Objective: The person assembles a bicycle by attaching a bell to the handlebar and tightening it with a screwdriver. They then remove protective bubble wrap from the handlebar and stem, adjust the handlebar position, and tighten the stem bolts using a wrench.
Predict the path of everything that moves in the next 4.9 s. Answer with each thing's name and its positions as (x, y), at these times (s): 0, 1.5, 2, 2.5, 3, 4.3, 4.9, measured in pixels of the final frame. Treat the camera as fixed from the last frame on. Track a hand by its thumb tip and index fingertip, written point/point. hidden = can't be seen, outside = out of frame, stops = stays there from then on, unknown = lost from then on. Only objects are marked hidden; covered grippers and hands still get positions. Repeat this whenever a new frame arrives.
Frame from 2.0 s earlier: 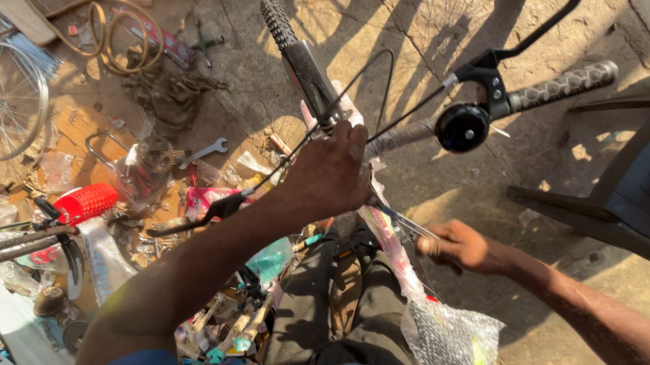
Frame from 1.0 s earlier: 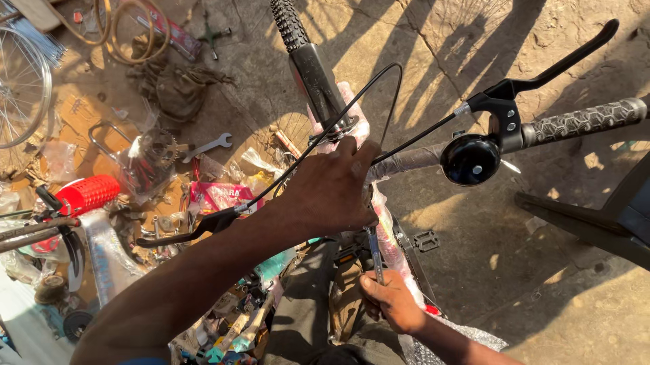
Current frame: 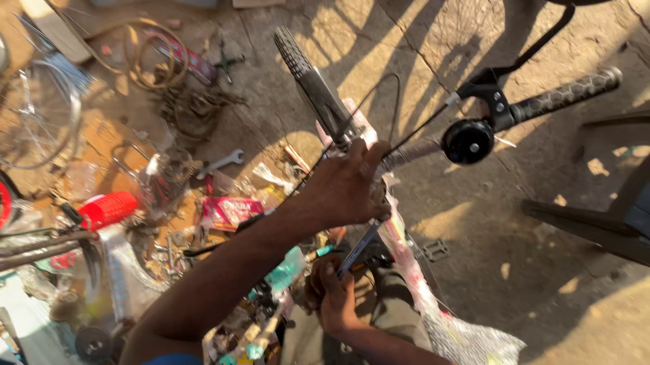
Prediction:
silver ring wrench: (356, 250) (380, 232) (382, 252) (459, 221) (505, 74) (474, 114) (635, 213)
pink plastic-wrapped bicycle with black bell: (396, 235) (377, 202) (389, 212) (396, 258) (399, 247) (388, 272) (439, 324)
left hand: (389, 213)/(386, 141) (369, 194)/(364, 144) (373, 209)/(363, 156) (358, 227)/(350, 186) (267, 240)/(250, 240) (295, 301)/(279, 296) (273, 330)/(256, 328)
right hand: (331, 256)/(326, 266) (400, 256)/(399, 286) (390, 265)/(384, 291) (426, 246)/(418, 245) (547, 51)/(556, 62) (484, 80)/(499, 91) (614, 241)/(628, 254)

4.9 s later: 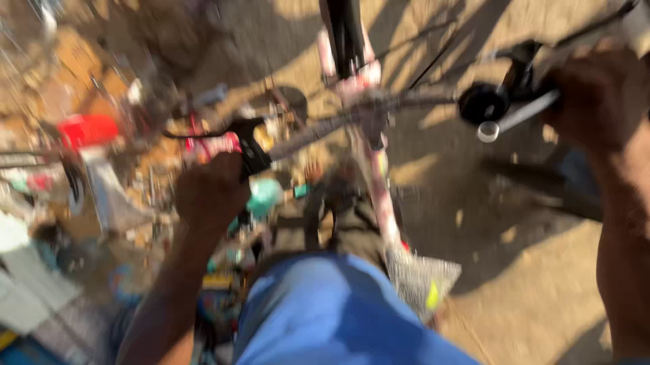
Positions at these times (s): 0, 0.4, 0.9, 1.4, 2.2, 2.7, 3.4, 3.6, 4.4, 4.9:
silver ring wrench: (528, 112) (503, 75) (497, 34) (425, 159) (427, 147) (428, 139) (434, 254) (436, 239) (455, 168) (442, 177)
pink plastic-wrapped bicycle with black bell: (378, 188) (360, 152) (367, 124) (360, 120) (331, 139) (334, 146) (324, 144) (322, 129) (306, 75) (286, 76)
left hand: (249, 188)/(235, 185) (248, 139)/(244, 135) (247, 45)/(236, 39) outside (284, 203)/(275, 208) (207, 4)/outside (204, 151)/(182, 138) (192, 129)/(148, 108) (140, 50)/(101, 16) (145, 45)/(118, 13)
right hand: (512, 135)/(518, 143) (490, 74)/(497, 73) (517, 33)/(519, 48) (435, 157)/(441, 151) outside (443, 131)/(448, 113) (417, 248)/(410, 264) (422, 241)/(418, 256) (437, 174)/(437, 190) (422, 186)/(420, 200)

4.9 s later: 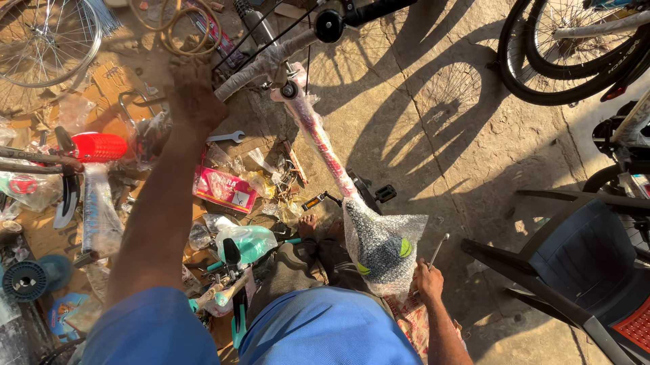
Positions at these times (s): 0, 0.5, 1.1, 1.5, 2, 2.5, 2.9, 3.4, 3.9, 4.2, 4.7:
silver ring wrench: (438, 251) (438, 247) (373, 190) (372, 118) outside outside outside (310, 12) (255, 38) (261, 42) (293, 40)
pink plastic-wrapped bicycle with black bell: (321, 144) (320, 145) (343, 145) (345, 126) (370, 125) (365, 131) (370, 119) (365, 117) (339, 113) (338, 110) (352, 110)
left hand: (214, 101)/(202, 74) (213, 115)/(204, 89) (268, 93)/(243, 68) (292, 82)/(268, 48) (327, 66)/(322, 22) (314, 82)/(328, 39) (268, 13)/(277, 13) (292, 8)/(288, 6) (280, 36)/(272, 34) (285, 38)/(277, 36) (277, 29)/(287, 24)
right hand: (419, 257)/(415, 270) (422, 249)/(422, 252) (374, 193)/(374, 184) (367, 127)/(366, 125) (361, 5)/outside (356, 16)/outside (358, 13)/outside (321, 34)/(342, 3) (278, 57)/(293, 32) (284, 61)/(298, 40) (299, 58)/(322, 28)

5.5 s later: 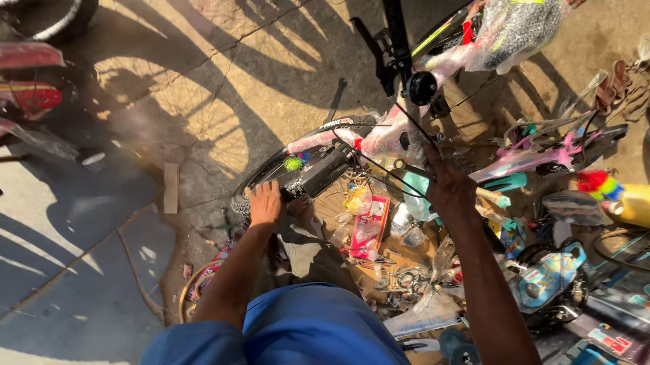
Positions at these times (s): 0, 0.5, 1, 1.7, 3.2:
silver ring wrench: (388, 170) (420, 174) (453, 231) (286, 197) (355, 44)
pink plastic-wrapped bicycle with black bell: (421, 91) (407, 101) (418, 98) (422, 93) (422, 93)
left hand: (275, 193)/(275, 182) (314, 134)/(296, 120) (402, 100)/(407, 76) (293, 120)/(297, 100) outside
right hand: (436, 179)/(426, 145) (443, 174)/(438, 146) (471, 200)/(482, 187) (288, 208)/(291, 204) (349, 40)/(342, 46)

